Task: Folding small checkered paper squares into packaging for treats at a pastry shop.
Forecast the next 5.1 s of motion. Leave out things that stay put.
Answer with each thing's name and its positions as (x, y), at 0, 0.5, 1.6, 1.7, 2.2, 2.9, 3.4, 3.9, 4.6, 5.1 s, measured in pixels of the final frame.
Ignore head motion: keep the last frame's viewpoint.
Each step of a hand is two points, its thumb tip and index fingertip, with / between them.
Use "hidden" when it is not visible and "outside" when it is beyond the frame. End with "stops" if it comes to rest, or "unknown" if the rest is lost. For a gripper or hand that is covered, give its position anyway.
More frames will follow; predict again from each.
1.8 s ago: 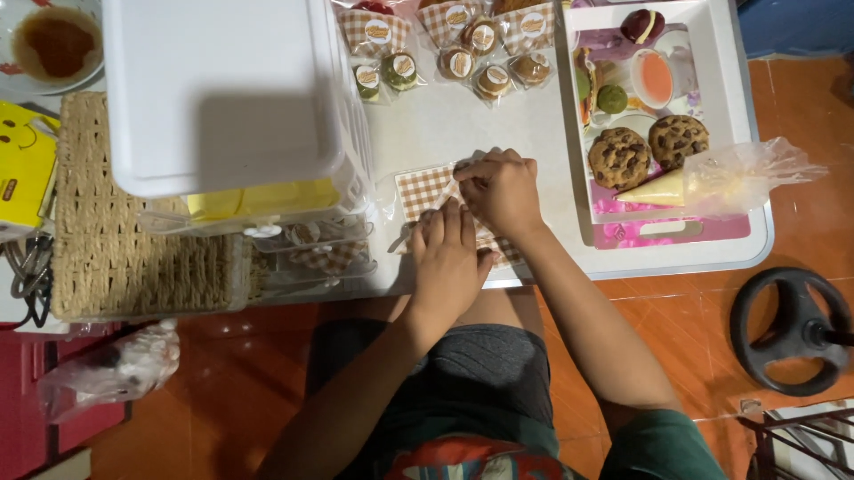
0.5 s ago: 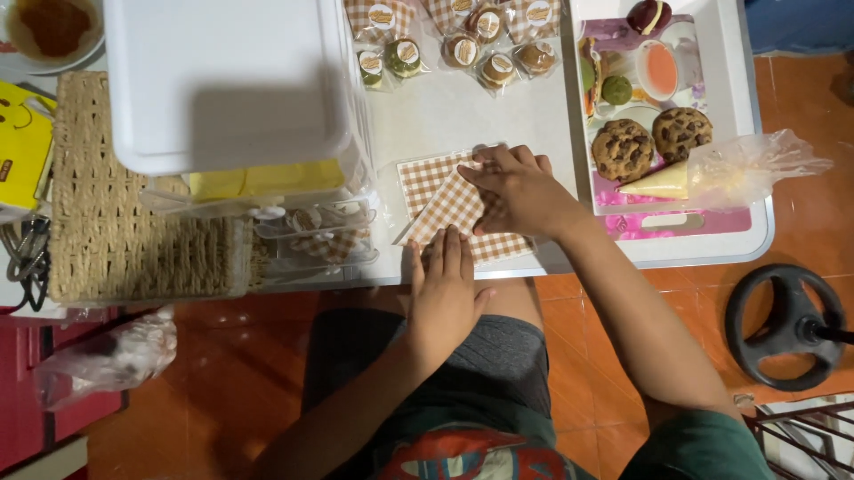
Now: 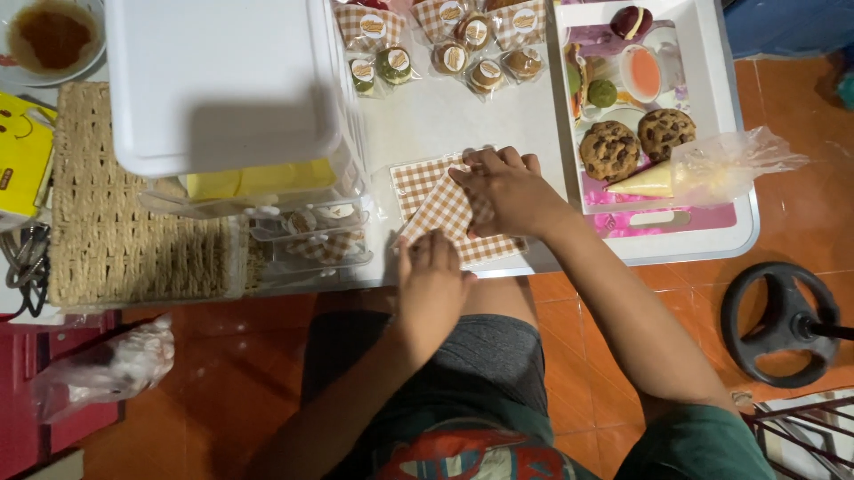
folded brown checkered paper square: (443, 213) (455, 208) (499, 193) (502, 189) (505, 187) (459, 203) (433, 216) (439, 215) (448, 196) (446, 190)
stack of flat brown checkered paper squares: (456, 211) (456, 211) (456, 211) (456, 211) (456, 211) (456, 211) (456, 211) (456, 211) (456, 211) (439, 205)
left hand: (476, 279)/(450, 247) (471, 276)/(445, 242) (480, 284)/(457, 234) (476, 289)/(453, 239) (474, 298)/(450, 247) (473, 316)/(438, 260) (477, 308)/(442, 264) (480, 306)/(440, 263) (476, 293)/(444, 242) (466, 277)/(444, 237)
right hand: (476, 236)/(459, 178) (478, 231)/(464, 185) (478, 244)/(472, 226) (479, 239)/(477, 219) (467, 247)/(463, 217) (453, 264)/(438, 225) (474, 253)/(472, 228) (517, 198)/(516, 158) (470, 217)/(476, 163) (479, 212)/(485, 176)

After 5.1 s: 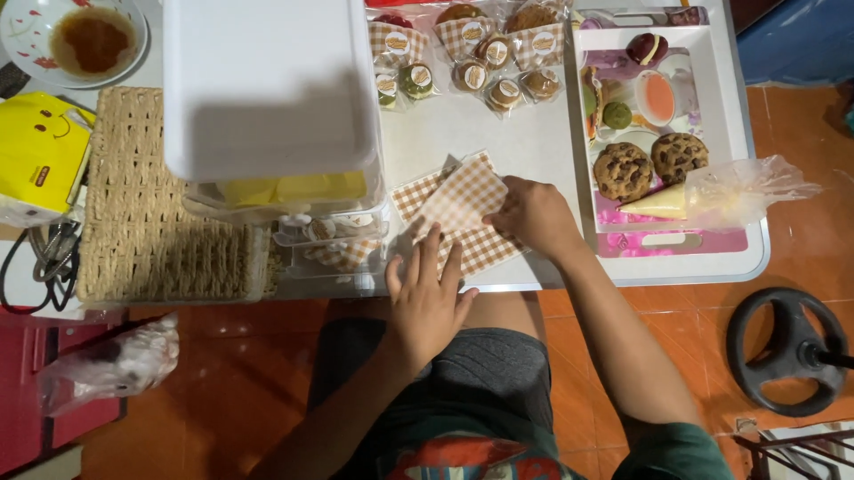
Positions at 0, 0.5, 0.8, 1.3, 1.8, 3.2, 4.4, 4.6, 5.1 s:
folded brown checkered paper square: (462, 203) (487, 191) (490, 202) (486, 191) (482, 193) (483, 184) stops
stack of flat brown checkered paper squares: (459, 217) (494, 214) (493, 205) stops
left hand: (478, 289)/(458, 248) (493, 288)/(479, 258) (480, 252)/(480, 235) (504, 271)/(474, 222) (495, 267)/(479, 222) (504, 268)/(486, 217) (504, 267)/(486, 218) (504, 267)/(486, 218) (487, 264)/(486, 219)
right hand: (492, 225)/(500, 190) (508, 243)/(503, 220) (516, 257)/(524, 256) (501, 263)/(496, 255) (487, 222)/(499, 211) (498, 223)/(489, 213) (502, 228)/(489, 215) (501, 227)/(489, 215) (500, 249)/(500, 259)

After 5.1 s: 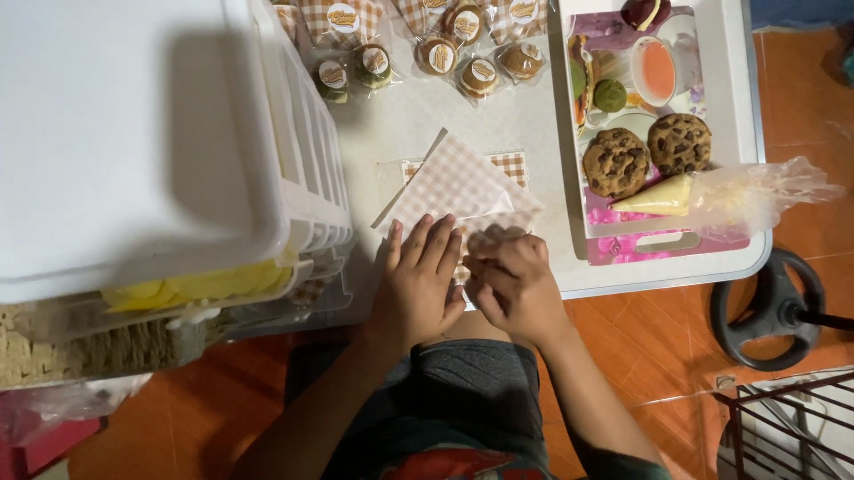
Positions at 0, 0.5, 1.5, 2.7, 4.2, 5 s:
folded brown checkered paper square: (458, 197) (459, 199) (456, 202) (457, 205) (458, 231) (462, 230)
left hand: (463, 285)/(459, 235) (459, 262)/(458, 236) (457, 269)/(457, 236) (427, 268)/(444, 231) (427, 244)/(414, 210) (483, 313)/(460, 261)
right hand: (475, 276)/(476, 283) (487, 285)/(479, 267) (506, 297)/(521, 261) (430, 275)/(476, 226) (498, 249)/(513, 226) (467, 284)/(462, 262)

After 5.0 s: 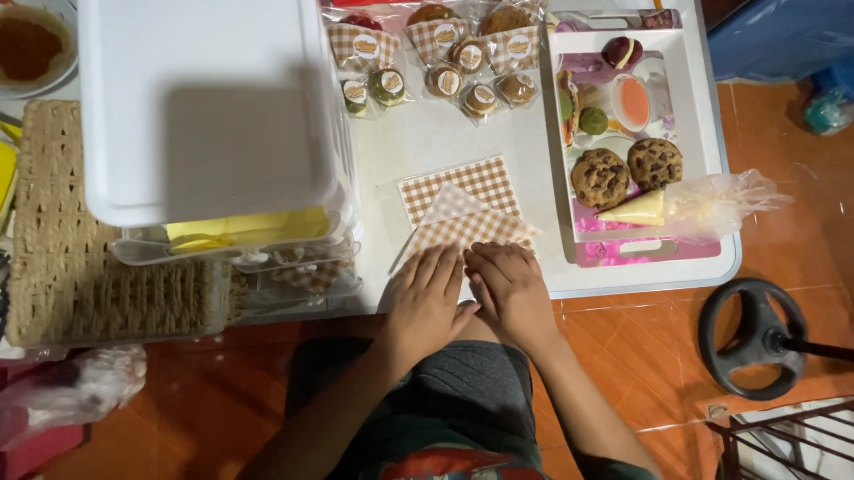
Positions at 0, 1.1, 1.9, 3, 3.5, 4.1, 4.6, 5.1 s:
folded brown checkered paper square: (464, 229) (442, 232) (447, 212) (460, 228) (456, 218) (447, 212) stops
left hand: (482, 308)/(461, 259) (479, 302)/(454, 262) (484, 303)/(458, 265) (437, 293)/(442, 265) (433, 293)/(441, 258) (448, 293)/(442, 257) (445, 294)/(437, 259) (453, 297)/(437, 259)
right hand: (469, 275)/(464, 257) (505, 219)/(500, 196) (496, 230)/(502, 178) (451, 284)/(460, 273) (449, 241)/(455, 237) (447, 235)/(461, 233) stops

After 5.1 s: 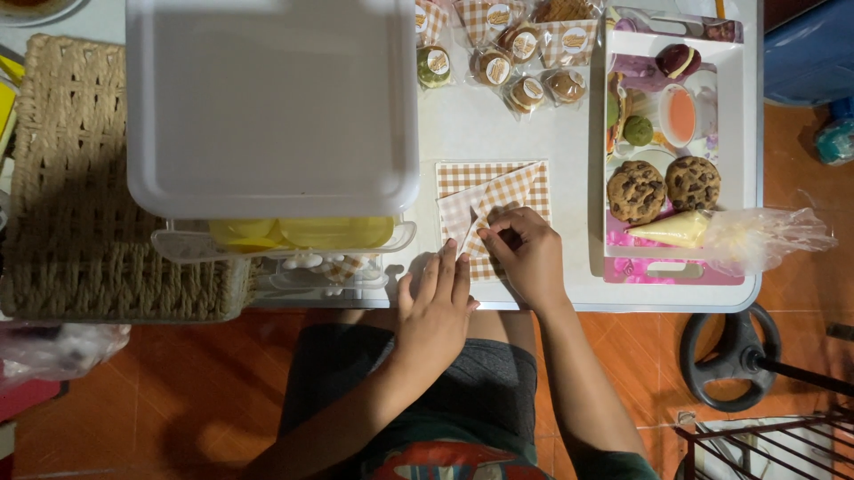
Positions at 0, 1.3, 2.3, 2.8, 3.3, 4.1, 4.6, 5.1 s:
folded brown checkered paper square: (478, 211) (478, 212) (478, 213) (478, 211) (479, 213) (476, 212) (478, 216) (476, 238)
left hand: (477, 300)/(465, 259) (476, 297)/(462, 258) (476, 296)/(462, 260) (475, 296)/(461, 260) (471, 294)/(476, 265) (487, 289)/(480, 263) (506, 304)/(495, 269) (483, 327)/(464, 277)
right hand: (477, 230)/(491, 234) (477, 231)/(492, 218) (479, 233)/(482, 215) (479, 234)/(481, 215) (480, 234)/(482, 215) (481, 235)/(480, 212) (490, 232)/(490, 211) (489, 291)/(487, 265)

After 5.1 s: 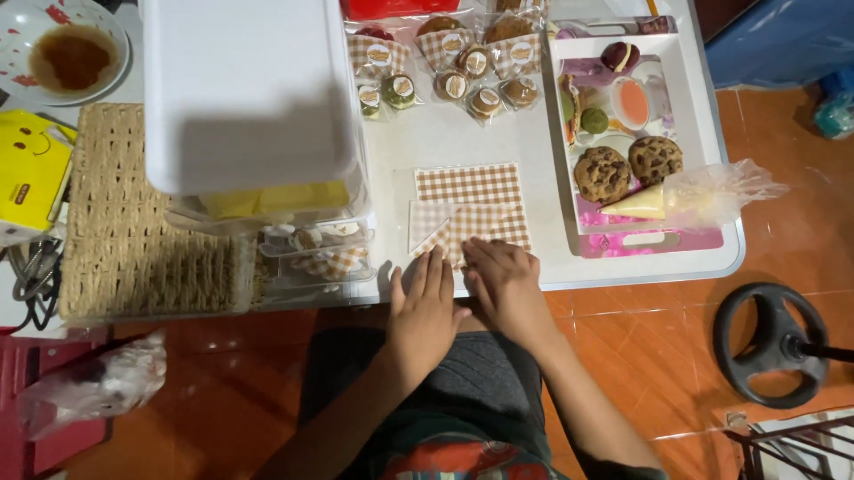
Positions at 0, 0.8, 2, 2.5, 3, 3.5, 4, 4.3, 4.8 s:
left hand: (471, 311)/(449, 266) (470, 320)/(448, 267) (473, 303)/(452, 275) (482, 306)/(456, 253) stops
right hand: (470, 274)/(466, 251) (520, 227)/(527, 193) (470, 244)/(466, 243) (470, 252)/(462, 248) (472, 254)/(460, 246) (471, 253)/(460, 246) (470, 252)/(459, 244) (470, 252)/(460, 245) (468, 249)/(469, 236)

